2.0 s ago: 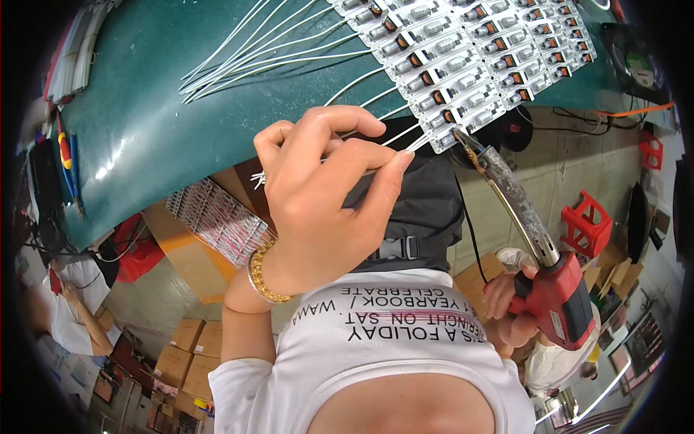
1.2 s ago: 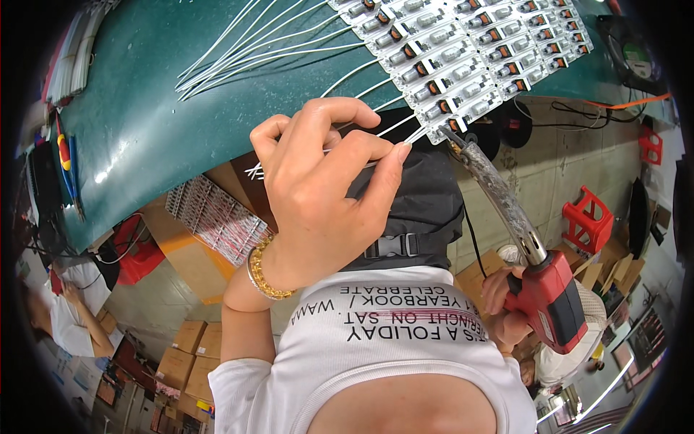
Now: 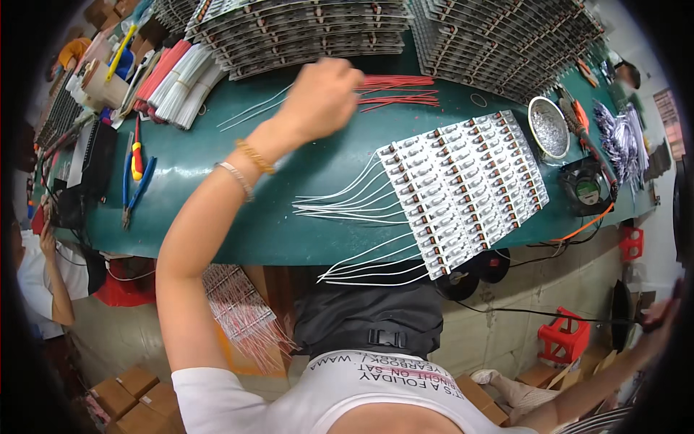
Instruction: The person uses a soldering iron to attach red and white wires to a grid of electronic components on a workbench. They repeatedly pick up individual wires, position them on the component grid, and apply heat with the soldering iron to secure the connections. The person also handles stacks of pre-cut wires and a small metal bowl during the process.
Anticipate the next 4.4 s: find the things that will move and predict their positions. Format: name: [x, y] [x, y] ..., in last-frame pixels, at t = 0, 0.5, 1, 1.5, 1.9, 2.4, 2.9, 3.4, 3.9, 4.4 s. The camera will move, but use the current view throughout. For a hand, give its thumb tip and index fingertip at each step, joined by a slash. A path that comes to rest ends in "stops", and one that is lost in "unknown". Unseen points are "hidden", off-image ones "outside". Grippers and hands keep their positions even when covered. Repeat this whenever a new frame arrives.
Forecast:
red soldering gun: [585, 309] [580, 291] [550, 268] [532, 257] [499, 223] [491, 222] [495, 223] [491, 217] [499, 230] [484, 257]
bunch of red wires: [399, 100] [410, 107] [367, 87] [309, 119] [326, 175] stops
left hand: [350, 96]/[358, 83] [390, 106]/[403, 92] [374, 87]/[362, 93] [352, 123]/[341, 125] [362, 162]/[352, 164] stops
right hand: [636, 316]/[645, 297] [561, 319]/[565, 284] [534, 297]/[528, 266] [518, 298]/[504, 253] [498, 266]/[479, 234] [488, 262]/[474, 248] [476, 273]/[480, 256] [473, 267]/[482, 238] [475, 281]/[485, 246] [449, 297]/[451, 257]

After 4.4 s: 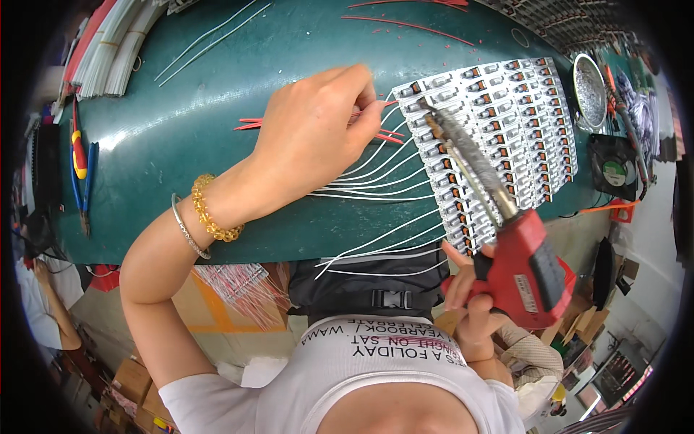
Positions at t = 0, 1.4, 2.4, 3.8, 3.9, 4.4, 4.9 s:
red soldering gun: [525, 252] [526, 261] [523, 261] [522, 272] [522, 272] [529, 276] [536, 279]
bunch of red wires: [320, 127] [327, 148] [342, 160] [346, 164] [345, 164] [352, 162] [355, 175]
left hand: [375, 106]/[358, 104] [384, 131]/[369, 132] [392, 144]/[385, 143] [395, 156]/[391, 153] [394, 155]/[390, 152] [402, 155]/[400, 152] [397, 161]/[397, 159]
right hand: [484, 302]/[481, 235] [483, 313]/[488, 257] [510, 328]/[492, 261] [509, 325]/[490, 271] [505, 325]/[488, 275] [509, 327]/[493, 261] [518, 330]/[503, 261]

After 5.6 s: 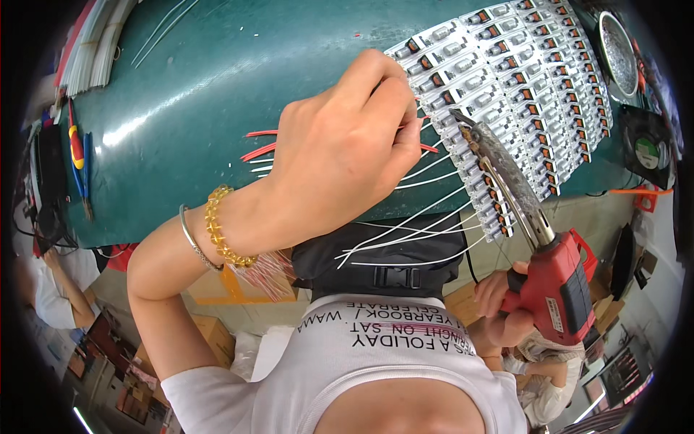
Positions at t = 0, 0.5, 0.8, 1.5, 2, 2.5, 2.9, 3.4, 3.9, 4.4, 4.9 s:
red soldering gun: [556, 269] [555, 275] [543, 272] [546, 276] [542, 279] [547, 285] [564, 272] [568, 259] [571, 266] [550, 292] [549, 297]
bunch of red wires: [338, 139] [346, 146] [349, 155] [345, 153] [365, 167] [369, 166] [349, 133] stops
bunch of red wires: hidden hidden hidden hidden hidden hidden outside outside [430, 88] [395, 207] [394, 203]
left hand: [394, 119]/[392, 119] [402, 139]/[398, 131] [407, 140]/[401, 135] [401, 131]/[396, 130] [412, 153]/[413, 150] [413, 154]/[414, 151] [397, 79]/[416, 48] outside [414, 72]/[394, 71] [413, 178]/[401, 192] [411, 178]/[405, 186]
right hand: [524, 337]/[516, 259] [526, 334]/[515, 250] [513, 329]/[510, 265] [513, 329]/[515, 267] [507, 325]/[509, 276] [503, 332]/[516, 274] [542, 320]/[534, 253] [547, 297]/[539, 245] [548, 307]/[536, 245] [533, 349]/[523, 275] [522, 339]/[514, 277]

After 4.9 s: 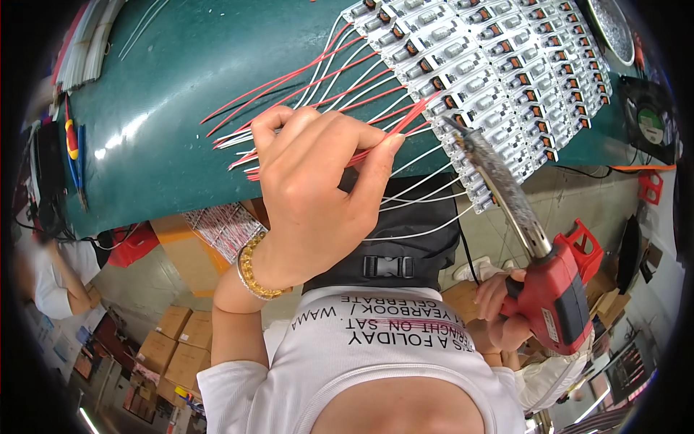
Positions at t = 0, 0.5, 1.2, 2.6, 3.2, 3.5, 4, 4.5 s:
bunch of red wires: [352, 161] [380, 163] [374, 183] [361, 176] [347, 180] [280, 173] [361, 182] [362, 183]
left hand: [382, 142]/[373, 149] [392, 159]/[380, 161] [396, 161]/[389, 170] [377, 163]/[374, 162] [374, 164]/[361, 162] [307, 148]/[295, 152] [382, 159]/[376, 166] [387, 160]/[375, 169]
right hand: [523, 329]/[512, 260] [533, 337]/[524, 255] [525, 335]/[513, 270] [531, 332]/[526, 255] [534, 334]/[520, 250] [539, 330]/[524, 249] [520, 331]/[512, 259] [514, 336]/[513, 268]

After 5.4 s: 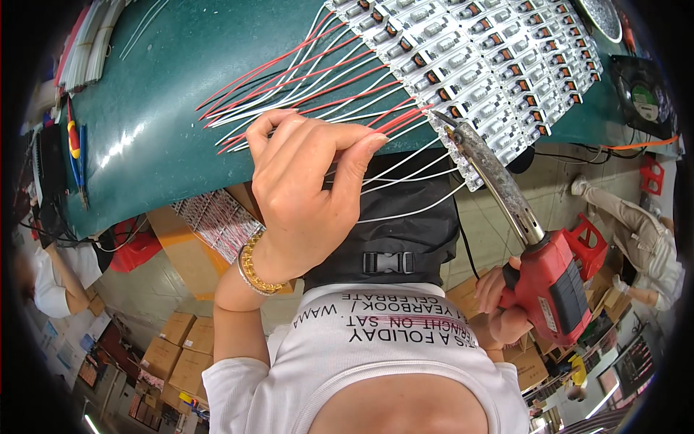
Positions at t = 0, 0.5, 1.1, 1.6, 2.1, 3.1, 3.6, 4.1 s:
red soldering gun: [545, 270] [563, 277] [540, 273] [547, 278] [554, 279] [548, 284] [550, 290] [543, 284]
bunch of red wires: [347, 155] [335, 140] [364, 174] [364, 175] [361, 181] [385, 183] [393, 191] [396, 189]
left hand: [371, 136]/[362, 140] [356, 139]/[349, 141] [387, 160]/[381, 168] [385, 159]/[380, 163] [397, 164]/[391, 169] [414, 159]/[406, 173] [421, 171]/[417, 174] [422, 170]/[417, 172]
right hand: [520, 335]/[518, 244] [536, 338]/[530, 249] [520, 330]/[509, 262] [520, 344]/[520, 258] [530, 339]/[525, 253] [529, 335]/[520, 260] [533, 342]/[521, 275] [526, 338]/[513, 274]

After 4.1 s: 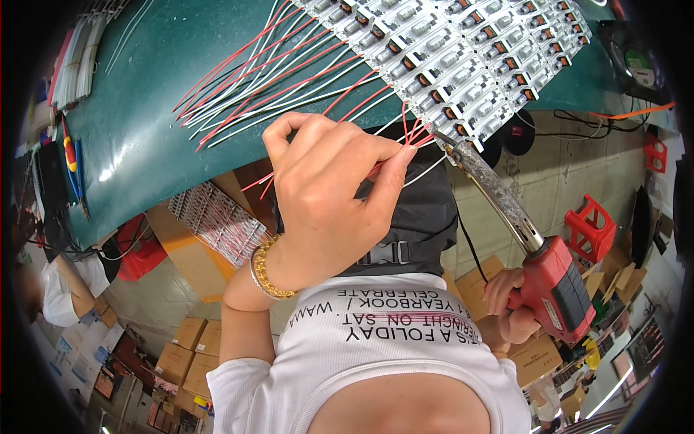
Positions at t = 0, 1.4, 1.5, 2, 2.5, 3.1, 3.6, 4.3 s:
red soldering gun: [549, 273] [562, 282] [562, 281] [550, 276] [550, 280] [548, 282] [542, 285] [583, 218]
bunch of red wires: [370, 175] [365, 161] [368, 159] [366, 172] [365, 175] [387, 186] [381, 188] [348, 184]
left hand: [398, 152]/[391, 154] [395, 146]/[393, 146] [396, 149]/[394, 148] [394, 153]/[392, 153] [391, 153]/[392, 155] [409, 180]/[412, 179] [402, 179]/[405, 179] [307, 42]/[312, 17]
right hand: [531, 336]/[516, 263] [547, 348]/[542, 251] [546, 349]/[541, 254] [530, 332]/[512, 265] [532, 336]/[518, 257] [537, 333]/[520, 263] [529, 324]/[518, 273] [567, 268]/[550, 200]

